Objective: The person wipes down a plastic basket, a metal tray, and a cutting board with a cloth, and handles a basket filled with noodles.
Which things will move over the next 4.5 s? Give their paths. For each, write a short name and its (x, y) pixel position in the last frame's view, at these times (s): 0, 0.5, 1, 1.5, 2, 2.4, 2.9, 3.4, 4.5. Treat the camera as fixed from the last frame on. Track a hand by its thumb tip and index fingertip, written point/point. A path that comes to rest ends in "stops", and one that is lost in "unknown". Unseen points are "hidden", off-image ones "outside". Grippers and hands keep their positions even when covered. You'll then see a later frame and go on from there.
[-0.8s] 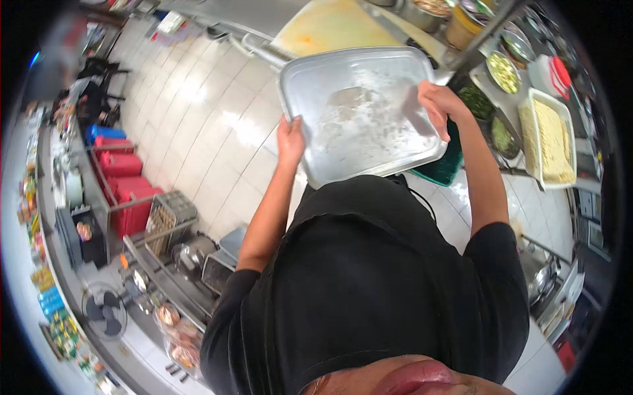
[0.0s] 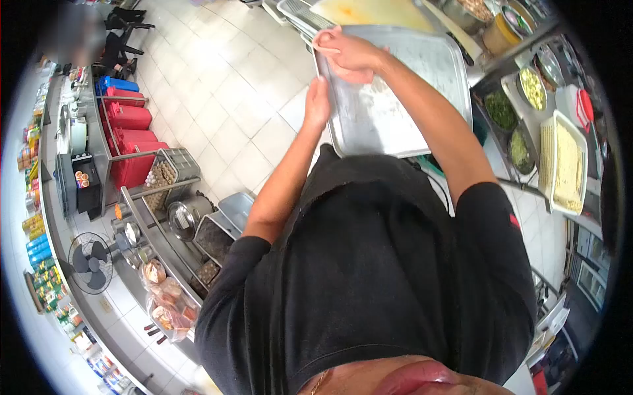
metal tray: (394, 91) (390, 93) (390, 82) (389, 71) (368, 14) (367, 70) (374, 75) (344, 83) (343, 80)
pink cloth: (346, 59) (392, 130) (410, 122) (500, 149) (480, 142) (468, 123) (329, 76) (383, 53) (416, 27)
left hand: (320, 78)/(326, 77) (322, 69)/(328, 71) (329, 59)/(333, 56) (325, 49)/(328, 43) (286, 36)/(283, 27) (298, 84)/(282, 58) (305, 91)/(305, 86) (296, 98)/(296, 96) (288, 95)/(288, 95)
right hand: (337, 58)/(322, 52) (405, 142)/(398, 138) (409, 133)/(408, 134) (520, 153)/(517, 144) (505, 138)/(494, 130) (493, 112)/(478, 106) (321, 98)/(305, 78) (363, 53)/(360, 47) (408, 31)/(410, 26)

